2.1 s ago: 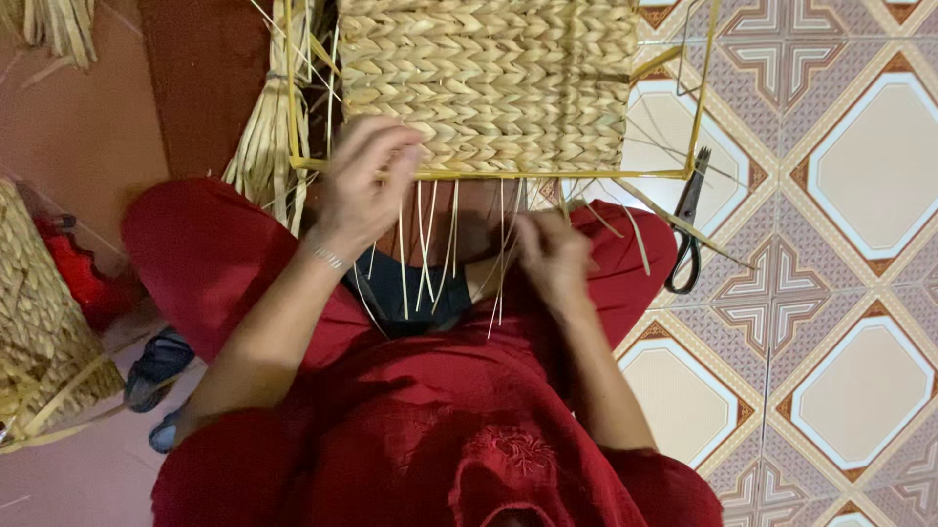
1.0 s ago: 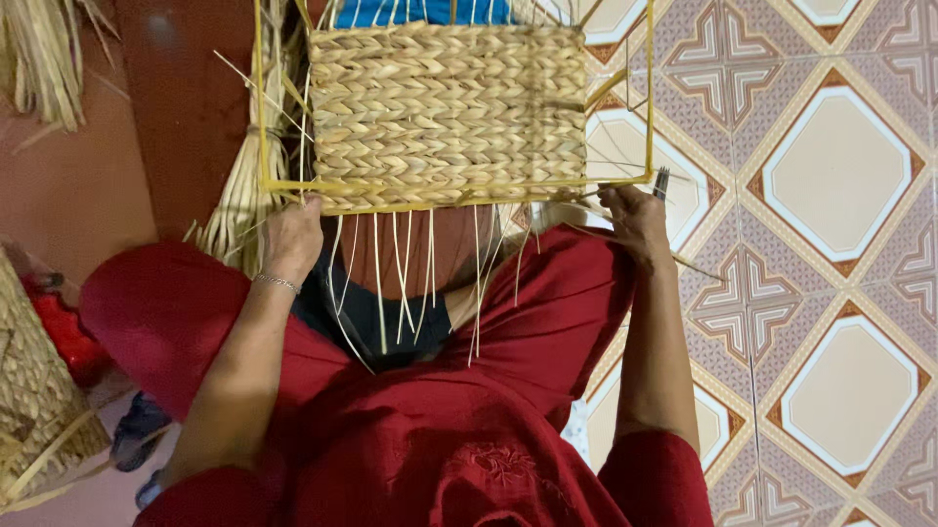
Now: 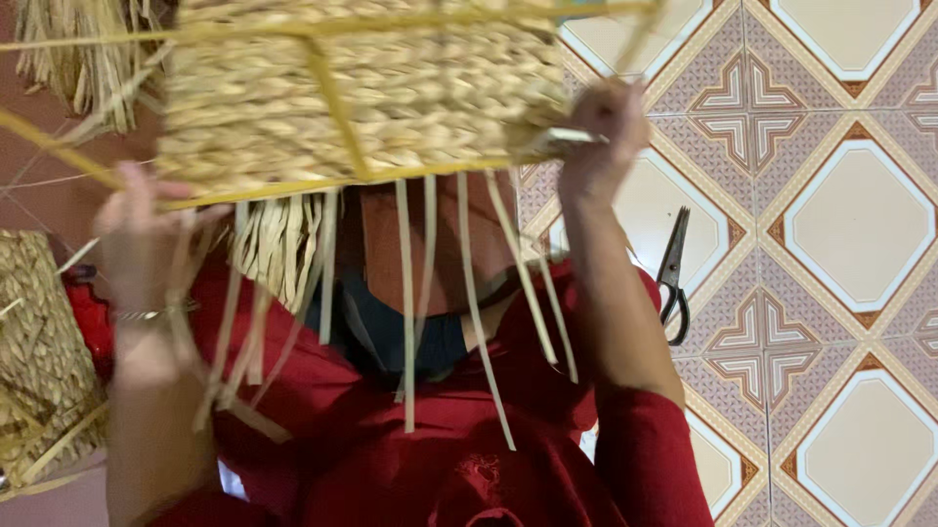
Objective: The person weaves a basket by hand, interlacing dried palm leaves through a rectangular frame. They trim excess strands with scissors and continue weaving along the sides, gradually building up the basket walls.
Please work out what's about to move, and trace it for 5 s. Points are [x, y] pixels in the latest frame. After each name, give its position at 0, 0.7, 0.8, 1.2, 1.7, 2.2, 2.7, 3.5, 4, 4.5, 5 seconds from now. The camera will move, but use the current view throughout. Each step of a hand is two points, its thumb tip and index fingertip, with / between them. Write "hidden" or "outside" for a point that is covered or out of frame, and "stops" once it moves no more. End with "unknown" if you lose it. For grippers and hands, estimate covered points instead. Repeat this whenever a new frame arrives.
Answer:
yellow wire basket frame with woven palm-leaf panel: [359, 73] [323, 47] [372, 38] [681, 91] [505, 49] [467, 164] [506, 207] [475, 134] [482, 113] [466, 122] [501, 119]
left hand: [172, 184]/[177, 187] [99, 121]/[129, 124] [155, 99]/[184, 100] [495, 117]/[504, 122] [242, 103]/[271, 113] [267, 265]/[278, 248] [277, 234]/[305, 235] [261, 152]/[274, 158] [259, 148]/[266, 151] [439, 277]/[417, 218] [637, 199]/[626, 72]
right hand: [639, 86]/[598, 117] [572, 108]/[544, 129] [622, 115]/[586, 140] [921, 186]/[851, 212] [799, 116]/[747, 140] [685, 204]/[659, 222] [820, 300]/[722, 242] [791, 253]/[791, 250] [689, 193]/[683, 178] [660, 177]/[750, 112] [654, 164]/[727, 78]

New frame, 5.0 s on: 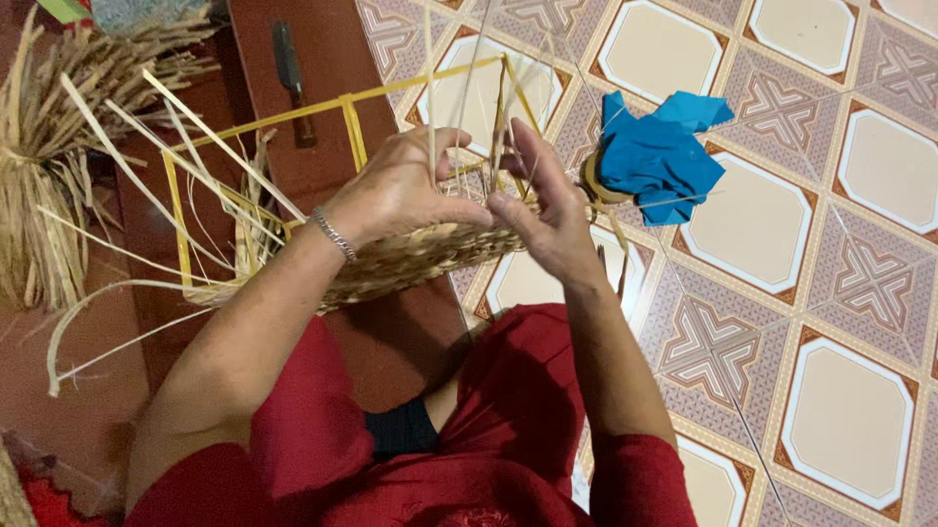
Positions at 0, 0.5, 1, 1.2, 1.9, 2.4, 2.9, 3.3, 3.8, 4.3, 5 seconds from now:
yellow wire basket frame with woven palm-leaf panel: [366, 198] [377, 192] [377, 195] [383, 189] [379, 185] [385, 186] [388, 187] [387, 198] stops
left hand: [487, 230]/[458, 143] [518, 177]/[493, 154] [475, 148]/[464, 144] [455, 178]/[446, 175] [450, 238]/[436, 240] [428, 201]/[451, 193] [485, 217]/[498, 186] [486, 218]/[467, 234] [456, 177]/[451, 175] [459, 150]/[491, 135] [469, 239]/[447, 219]
right hand: [495, 201]/[521, 130] [446, 215]/[524, 115] [490, 204]/[493, 186] [489, 201]/[492, 196] [480, 230]/[487, 228] [501, 217]/[510, 226] [505, 217]/[514, 223] [554, 209]/[569, 205] [574, 209]/[551, 212] [551, 235]/[549, 208] [513, 227]/[540, 219]

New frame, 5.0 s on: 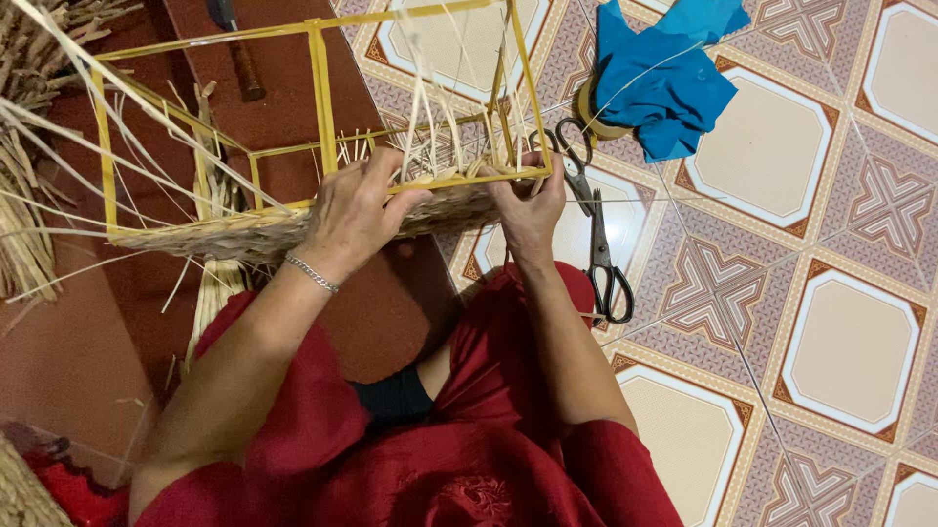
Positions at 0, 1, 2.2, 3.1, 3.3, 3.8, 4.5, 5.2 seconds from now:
yellow wire basket frame with woven palm-leaf panel: [322, 146] [326, 148] [321, 151] [324, 148] [324, 145] [319, 142] [316, 141] [267, 144]
left hand: [428, 192]/[399, 168] [387, 177]/[381, 148] [378, 198]/[370, 181] [380, 184]/[381, 191] [362, 150]/[361, 172] [359, 148]/[358, 157] [207, 304]/[103, 254] [208, 195]/[186, 171]
right hand: [484, 172]/[518, 159] [519, 192]/[526, 177] [505, 185]/[512, 164] [473, 175]/[482, 161] [443, 201]/[452, 185] [372, 193]/[400, 143] [381, 154]/[394, 121] [219, 211]/[218, 131]

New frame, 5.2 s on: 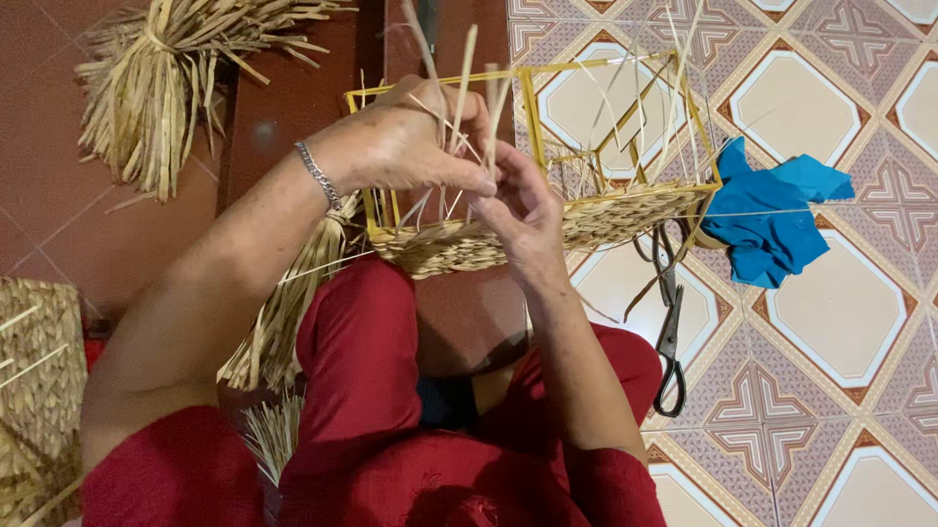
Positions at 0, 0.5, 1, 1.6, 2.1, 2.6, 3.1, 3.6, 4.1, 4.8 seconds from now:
yellow wire basket frame with woven palm-leaf panel: [535, 168] [531, 169] [530, 160] [530, 163] [531, 167] [532, 167] [536, 170] [545, 169] [556, 176] [551, 187]
left hand: [484, 187]/[470, 164] [498, 179]/[474, 176] [439, 208]/[428, 198] [456, 224]/[440, 232] [428, 281]/[453, 225] [467, 227]/[481, 219] [487, 217]/[483, 217] [440, 144]/[445, 141] [414, 162]/[413, 131] [452, 236]/[443, 241]
right hand: [471, 200]/[490, 144] [461, 210]/[475, 176] [470, 210]/[470, 203] [474, 230]/[483, 228] [488, 230]/[490, 237] [491, 223]/[496, 238] [549, 208]/[561, 182] [535, 229]/[558, 199] [545, 226]/[549, 211] [540, 243]/[549, 243]

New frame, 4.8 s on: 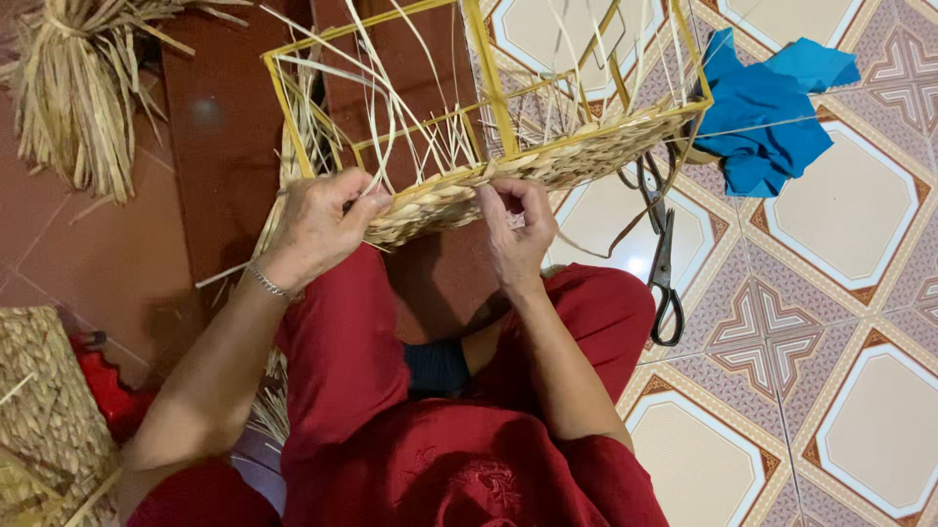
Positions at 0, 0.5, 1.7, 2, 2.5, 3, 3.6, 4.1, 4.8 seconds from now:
yellow wire basket frame with woven palm-leaf panel: [487, 120] [489, 122] [487, 128] [490, 128] [484, 125] [478, 138] [474, 138] [480, 142] [468, 139]
left hand: [384, 197]/[376, 205] [464, 176]/[483, 166] [481, 170]/[485, 168] [489, 165]/[481, 169] [484, 159]/[479, 170] [496, 162]/[485, 163] [459, 188]/[454, 192] [455, 193]/[455, 197] [545, 244]/[547, 236]
right hand: [486, 189]/[496, 187] [488, 186]/[490, 187] [492, 173]/[513, 184] [492, 187]/[513, 178] [492, 179]/[512, 146] [483, 193]/[513, 159] [685, 181]/[702, 160] [705, 159]/[692, 167] [697, 153]/[702, 141]

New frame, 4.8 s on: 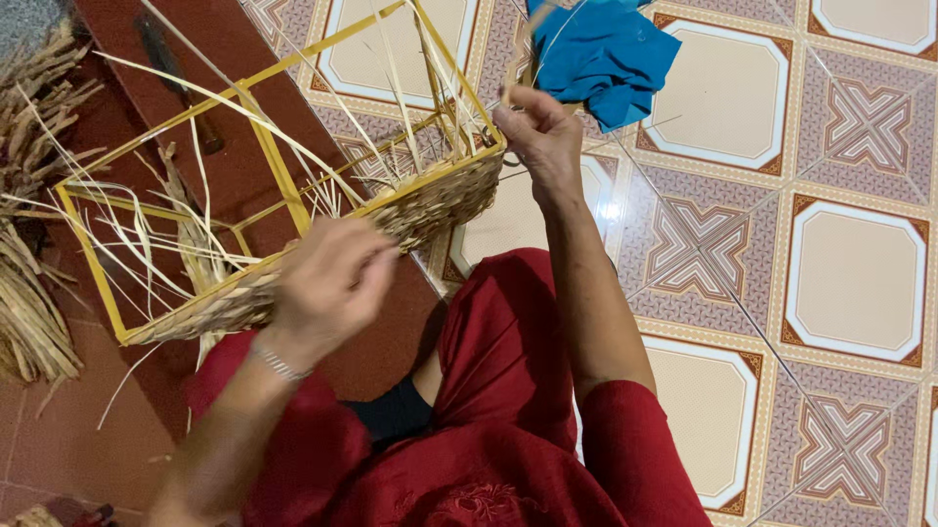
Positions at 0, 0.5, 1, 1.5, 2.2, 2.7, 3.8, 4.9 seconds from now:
yellow wire basket frame with woven palm-leaf panel: [287, 190] [282, 189] [284, 189] [283, 182] [295, 187] [298, 181] stops
left hand: [382, 257]/[375, 250] [460, 135]/[453, 138] [461, 154]/[462, 156] [488, 227]/[488, 220] [392, 165]/[415, 153] [505, 199]/[517, 138] [487, 139]/[479, 147] [482, 160]/[457, 78]
right hand: [501, 110]/[504, 97] [481, 115]/[475, 124] [482, 110]/[477, 134] [486, 105]/[480, 122] [513, 167]/[520, 135] [492, 164]/[501, 136] [493, 155]/[515, 147] [574, 188]/[575, 192]

